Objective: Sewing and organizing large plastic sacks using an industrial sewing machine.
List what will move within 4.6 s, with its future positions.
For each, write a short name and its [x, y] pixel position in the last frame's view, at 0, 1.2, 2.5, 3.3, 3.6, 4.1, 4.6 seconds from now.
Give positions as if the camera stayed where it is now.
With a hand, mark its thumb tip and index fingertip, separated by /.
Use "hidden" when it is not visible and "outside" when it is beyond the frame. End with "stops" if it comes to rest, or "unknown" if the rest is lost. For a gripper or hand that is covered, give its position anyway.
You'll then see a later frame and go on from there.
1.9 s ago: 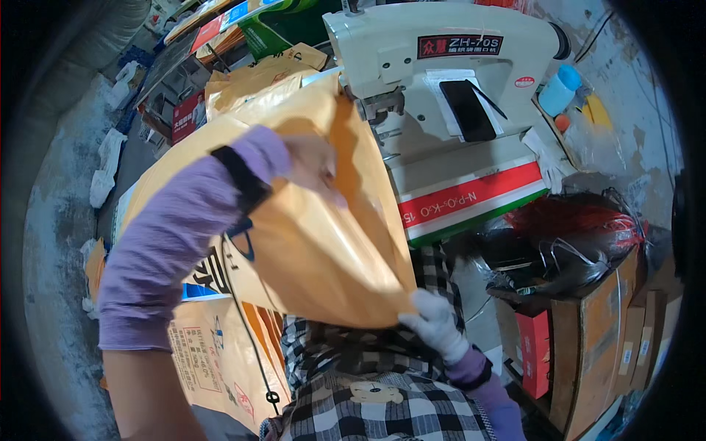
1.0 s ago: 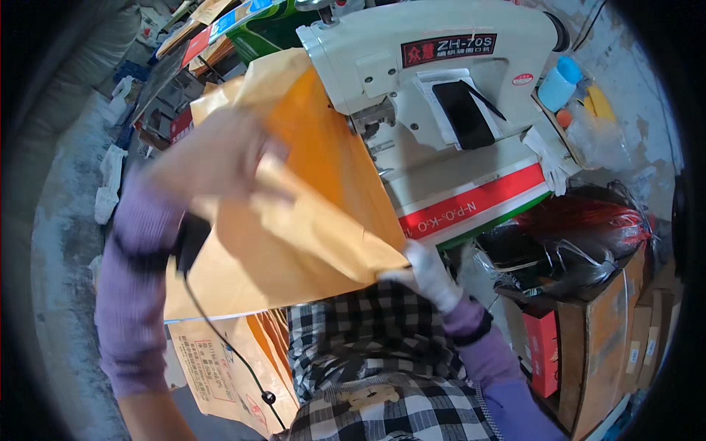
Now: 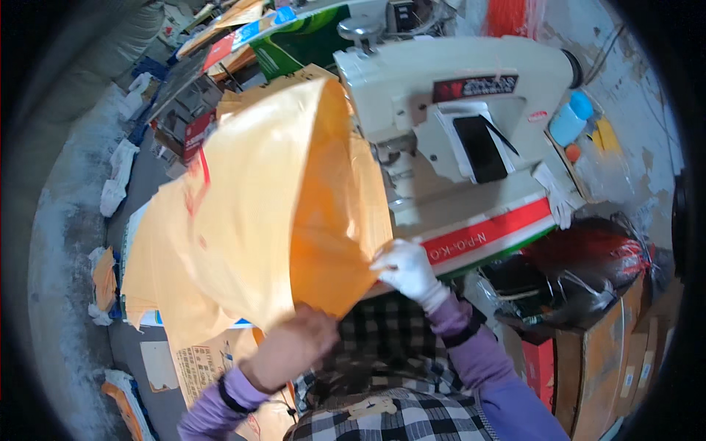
tan printed woven sack: [265, 215] [154, 331] [233, 398] [246, 372] stops
tan printed woven sack: [146, 270] [146, 270] [146, 270] [146, 270] [146, 270] [195, 252] [181, 271]
left hand: [330, 335]/[324, 326] [113, 391]/[118, 374] outside [295, 325]/[283, 302] [319, 267]/[300, 237] [276, 267]/[285, 263] [251, 318]/[255, 323]
right hand: [376, 277]/[382, 268] [301, 388]/[290, 385] [292, 317]/[278, 308] [298, 363]/[288, 355] [338, 360]/[326, 350] [291, 307]/[287, 276] [298, 283]/[273, 264]

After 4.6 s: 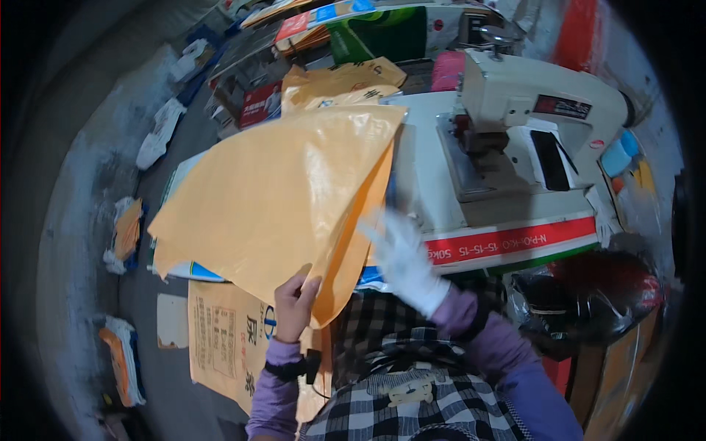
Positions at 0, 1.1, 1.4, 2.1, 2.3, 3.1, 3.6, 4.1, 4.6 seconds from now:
tan printed woven sack: [281, 204] [261, 243] [289, 233] [348, 233] [341, 239] [344, 169] [349, 207] [348, 195] [351, 207]
left hand: [316, 281]/[318, 287] [194, 363]/[195, 349] [249, 81]/[253, 86] [432, 159]/[450, 145] [429, 177]/[447, 161] [411, 203]/[413, 192] [446, 393]/[436, 364] [421, 147]/[389, 137] [454, 320]/[452, 308]
right hand: [382, 250]/[364, 224] [358, 267]/[350, 265] [406, 334]/[400, 321] [484, 322]/[480, 309] [475, 339]/[471, 325] [471, 220]/[469, 201] [463, 332]/[460, 331] [463, 293]/[468, 280] [447, 343]/[456, 328]

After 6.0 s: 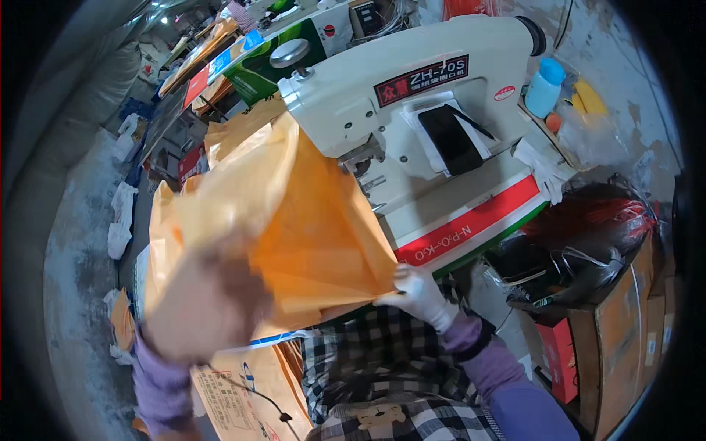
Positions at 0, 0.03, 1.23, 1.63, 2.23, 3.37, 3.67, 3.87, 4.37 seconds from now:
tan printed woven sack: [265, 232] [261, 234] [235, 281] [75, 313] [191, 355] [264, 394] [260, 412] [232, 401] [232, 401]
tan printed woven sack: [221, 181] [221, 181] [221, 181] [221, 181] [221, 181] [221, 181] [221, 181] [221, 181] [209, 259]
left hand: [274, 306]/[261, 308] [280, 340]/[266, 344] [195, 233]/[182, 228] unknown
right hand: [382, 304]/[391, 293] [379, 299]/[388, 287] [395, 406]/[390, 387] [393, 256]/[398, 242] [251, 363]/[222, 338] [331, 291]/[325, 286] [316, 341]/[315, 331] [296, 358]/[277, 333] [294, 315]/[279, 282]

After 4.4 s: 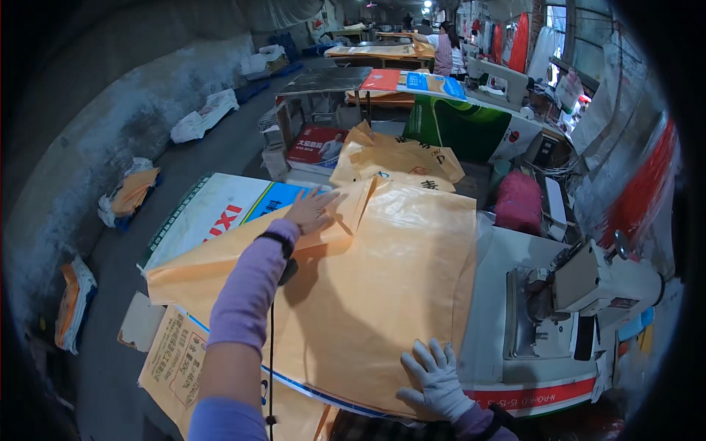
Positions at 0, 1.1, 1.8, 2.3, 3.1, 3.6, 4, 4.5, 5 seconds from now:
tan printed woven sack: [353, 281] [336, 362] [315, 281] [328, 285] [365, 331] [356, 316] [359, 317] [360, 325] [361, 331]
remaining tan woven sacks: hidden outside [221, 172] [195, 234] [230, 259] stops
left hand: [322, 213]/[328, 191] [218, 348]/[220, 347] [258, 266]/[263, 238] [178, 312]/[166, 303] [431, 404]/[430, 404] [403, 396]/[395, 386] [387, 393]/[393, 402] [359, 406]/[372, 408] [359, 417]/[367, 420]
right hand: [400, 395]/[409, 359] [409, 410]/[403, 405] [382, 394]/[382, 357] [389, 423]/[386, 414] [426, 431]/[440, 412] [441, 433]/[447, 434] [459, 433]/[470, 423] outside/[405, 440] [380, 436]/[388, 426]

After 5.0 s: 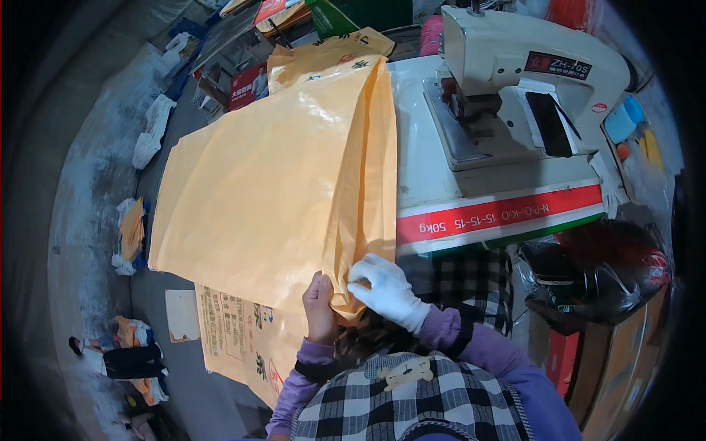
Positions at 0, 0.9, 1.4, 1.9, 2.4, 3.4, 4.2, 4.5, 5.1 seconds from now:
tan printed woven sack: [287, 193] [290, 208] [277, 216] [255, 233] [246, 231] [366, 172] [346, 161] [347, 178] [375, 123]
left hand: [325, 275]/[336, 277] [298, 275]/[297, 271] [299, 327]/[297, 324] [322, 315]/[341, 294] [132, 252]/[140, 235] [434, 119]/[434, 110] [436, 328]/[422, 316] [427, 334]/[425, 319] [453, 187]/[435, 168]
right hand: [351, 288]/[356, 276] [347, 347]/[340, 344] [365, 162]/[335, 139] [368, 139]/[355, 136] [377, 194]/[365, 190] [473, 263]/[472, 244] [456, 206]/[443, 192] [452, 277]/[449, 258] [462, 216]/[463, 208]

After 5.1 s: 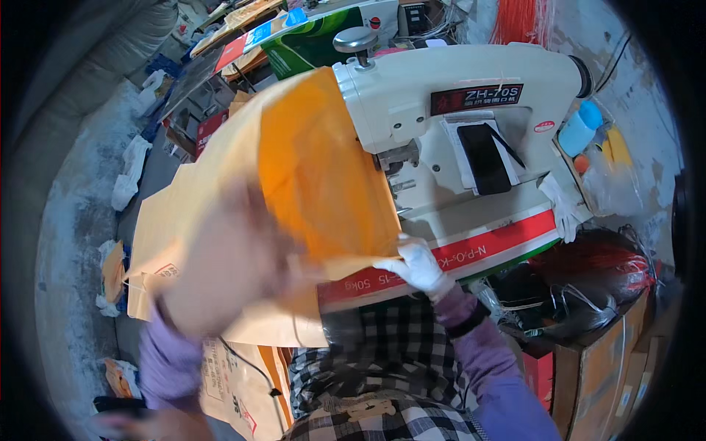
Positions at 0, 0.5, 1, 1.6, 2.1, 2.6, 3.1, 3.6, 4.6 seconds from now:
tan printed woven sack: [270, 204] [266, 240] [267, 236] [275, 249] [272, 250] [263, 247] [278, 252] [276, 262] [265, 273]
left hand: [324, 269]/[307, 253] [349, 270]/[330, 240] [358, 384]/[344, 376] [342, 236]/[338, 206] [358, 217]/[356, 213] [367, 237]/[382, 229] [381, 285]/[383, 283] [357, 239]/[348, 188] [379, 208]/[363, 179]
right hand: [382, 269]/[384, 260] [377, 370]/[380, 353] [372, 291]/[367, 284] [372, 377]/[383, 365] [366, 387]/[392, 380] [372, 372]/[375, 366] [389, 404]/[391, 385] [387, 294]/[413, 255] [398, 237]/[407, 241]

